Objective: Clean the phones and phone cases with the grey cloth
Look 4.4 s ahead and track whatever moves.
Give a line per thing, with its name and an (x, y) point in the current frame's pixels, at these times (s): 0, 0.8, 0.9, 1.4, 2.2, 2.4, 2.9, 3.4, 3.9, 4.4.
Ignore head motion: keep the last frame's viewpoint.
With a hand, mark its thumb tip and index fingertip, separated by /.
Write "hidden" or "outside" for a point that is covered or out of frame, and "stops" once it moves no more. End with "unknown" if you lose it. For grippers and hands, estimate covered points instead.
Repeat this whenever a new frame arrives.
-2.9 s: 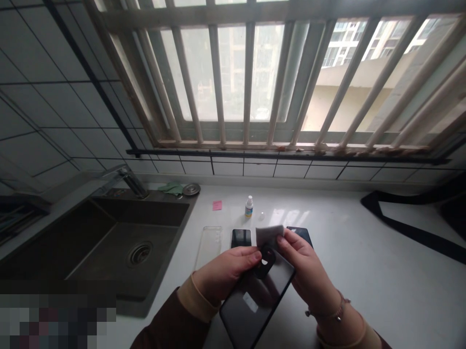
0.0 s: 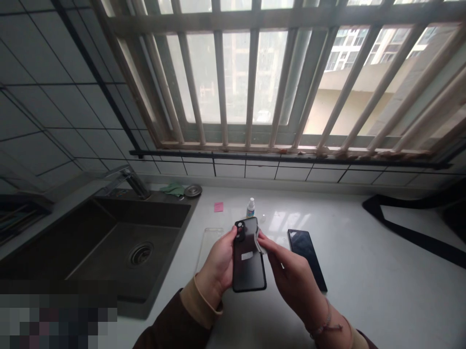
black-rimmed translucent phone case: (248, 254) (224, 237) (219, 236) (218, 241) (252, 268) (252, 276) (245, 272) (248, 265) (241, 252) (234, 248)
grey cleaning cloth: (258, 241) (252, 246) (253, 250) (244, 260) (278, 229) (263, 237) (256, 244) (249, 257) (240, 268) (234, 285)
left hand: (241, 227)/(254, 229) (212, 219)/(223, 215) (209, 221)/(216, 217) (206, 225)/(212, 223) (258, 237)/(271, 249) (260, 240)/(273, 263) (248, 231)/(262, 252) (251, 230)/(264, 243) (236, 220)/(248, 230) (222, 220)/(244, 220)
right hand: (270, 254)/(257, 239) (258, 258)/(248, 246) (258, 256)/(248, 246) (248, 273)/(238, 258) (282, 237)/(277, 231) (275, 246)/(266, 236) (272, 256)/(255, 249) (264, 267)/(248, 266) (253, 290)/(239, 293) (250, 304)/(236, 303)

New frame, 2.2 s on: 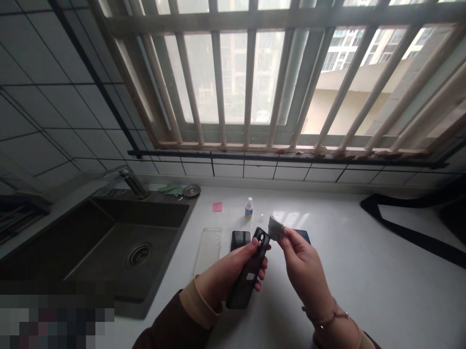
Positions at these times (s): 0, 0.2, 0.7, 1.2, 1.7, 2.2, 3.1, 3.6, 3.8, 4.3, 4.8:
black-rimmed translucent phone case: (250, 268) (250, 275) (244, 272) (246, 265) (239, 252) (232, 248) (235, 246) (238, 247) (234, 248) (236, 248) (241, 250)
grey cleaning cloth: (276, 229) (261, 237) (254, 244) (247, 257) (238, 267) (232, 284) (271, 242) (255, 251) (248, 261) (260, 263) (262, 244)
left hand: (256, 237)/(269, 249) (258, 240)/(271, 263) (246, 231)/(260, 252) (249, 230)/(262, 242) (235, 220)/(246, 229) (221, 220)/(242, 220) (222, 220)/(245, 218) (222, 218)/(246, 221) (221, 219)/(244, 222) (223, 218)/(249, 222) (226, 220)/(251, 222)
right hand: (280, 236)/(275, 230) (273, 246)/(263, 235) (270, 255)/(252, 249) (262, 266)/(246, 266) (251, 290)/(237, 292) (247, 304)/(234, 302) (280, 236)/(271, 234) (267, 259)/(257, 248) (259, 271)/(244, 266) (266, 257)/(256, 259) (273, 255)/(262, 243)

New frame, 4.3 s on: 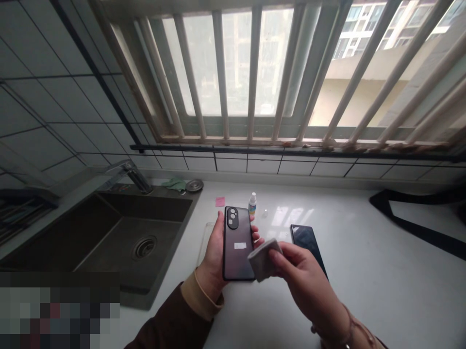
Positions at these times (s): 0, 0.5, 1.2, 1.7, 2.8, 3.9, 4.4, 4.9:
black-rimmed translucent phone case: (239, 243) (243, 245) (246, 248) (255, 264) (261, 272) (235, 240) (245, 247) (239, 245)
grey cleaning cloth: (264, 260) (266, 241) (254, 253) (268, 232) (262, 237) (251, 265) (244, 259) (235, 278)
left hand: (226, 213)/(252, 218) (228, 215)/(254, 217) (234, 217)/(265, 226) (250, 227)/(273, 236) (255, 230)/(272, 234) (226, 213)/(246, 217) (233, 220)/(259, 229) (224, 219)/(246, 224)
right hand: (270, 254)/(259, 256) (277, 252)/(265, 240) (270, 257)/(256, 244) (282, 243)/(271, 225) (273, 246)/(258, 233) (261, 270)/(249, 272) (261, 262)/(243, 251) (249, 284)/(231, 275)

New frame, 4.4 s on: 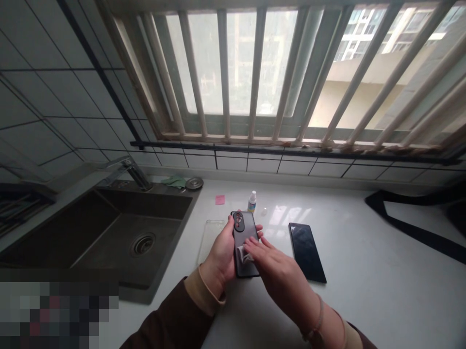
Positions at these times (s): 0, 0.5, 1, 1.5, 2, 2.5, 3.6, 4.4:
black-rimmed translucent phone case: (245, 243) (240, 242) (233, 233) (246, 244) (259, 266) (261, 273) (250, 255) (250, 255)
grey cleaning cloth: (245, 254) (237, 273) (247, 262) (278, 229) (283, 228) (268, 231) (254, 246) (250, 246)
left hand: (234, 217)/(259, 226) (225, 216)/(246, 221) (218, 211)/(241, 213) (233, 213)/(252, 212) (255, 229)/(278, 244) (257, 232)/(280, 253) (244, 221)/(263, 226) (245, 222)/(268, 230)
right hand: (261, 258)/(244, 247) (250, 278)/(232, 270) (261, 263)/(245, 259) (285, 234)/(278, 227) (290, 233)/(287, 225) (275, 239)/(269, 230) (268, 250)/(257, 242) (262, 258)/(246, 250)

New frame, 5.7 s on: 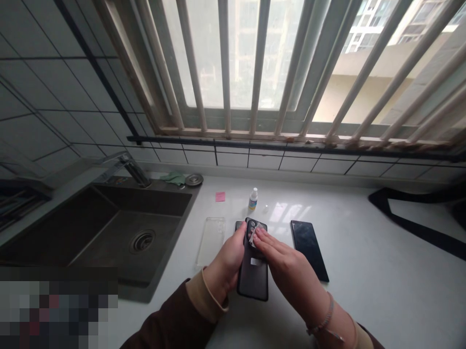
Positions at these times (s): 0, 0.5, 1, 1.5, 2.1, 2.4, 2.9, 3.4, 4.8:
black-rimmed translucent phone case: (254, 260) (255, 260) (259, 274) (249, 250) (244, 242) (252, 248) (259, 252) (280, 250) (284, 270)
grey cleaning cloth: (256, 237) (259, 233) (258, 233) (246, 262) (262, 274) (273, 282) (269, 251) (282, 245) (302, 222)
large black smartphone: (309, 249) (309, 249) (309, 249) (309, 249) (309, 249) (309, 249) (309, 249) (309, 249) (314, 259)
left hand: (248, 223)/(267, 228) (249, 223)/(270, 233) (254, 226)/(278, 238) (237, 215)/(264, 234) (231, 208)/(251, 214) (251, 218)/(252, 219) (260, 225)/(258, 222) (267, 243)/(262, 230) (312, 316)/(311, 292)
right hand: (273, 251)/(251, 237) (277, 247)/(262, 229) (272, 248)/(253, 234) (261, 274)/(241, 275) outside (277, 272)/(266, 276) (271, 244)/(262, 240) (288, 238)/(279, 237) (307, 223)/(305, 222)

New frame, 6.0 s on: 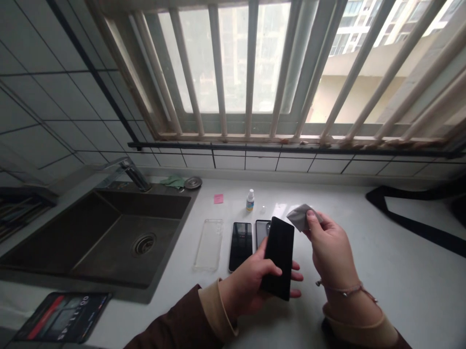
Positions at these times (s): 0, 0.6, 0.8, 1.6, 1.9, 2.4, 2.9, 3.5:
grey cleaning cloth: (299, 217) (290, 221) (278, 233) (272, 247) (272, 238) (278, 215) (264, 223) (249, 228)
large black smartphone: (278, 258) (272, 249) (264, 236) (262, 232) (263, 234) (270, 253) (264, 260) (252, 257)
left hand: (283, 274)/(284, 238) (268, 236)/(281, 240) (270, 237)/(270, 224) (273, 241)/(264, 222) (265, 232)/(264, 222) (259, 233)/(288, 244) (256, 231)/(282, 237) (246, 226)/(263, 227)
right hand: (310, 212)/(300, 212) (297, 214)/(293, 213) (283, 226)/(279, 223) (269, 239)/(270, 242) (277, 227)/(274, 234) (286, 222)/(280, 210) (274, 238)/(261, 218) (266, 248)/(246, 229)

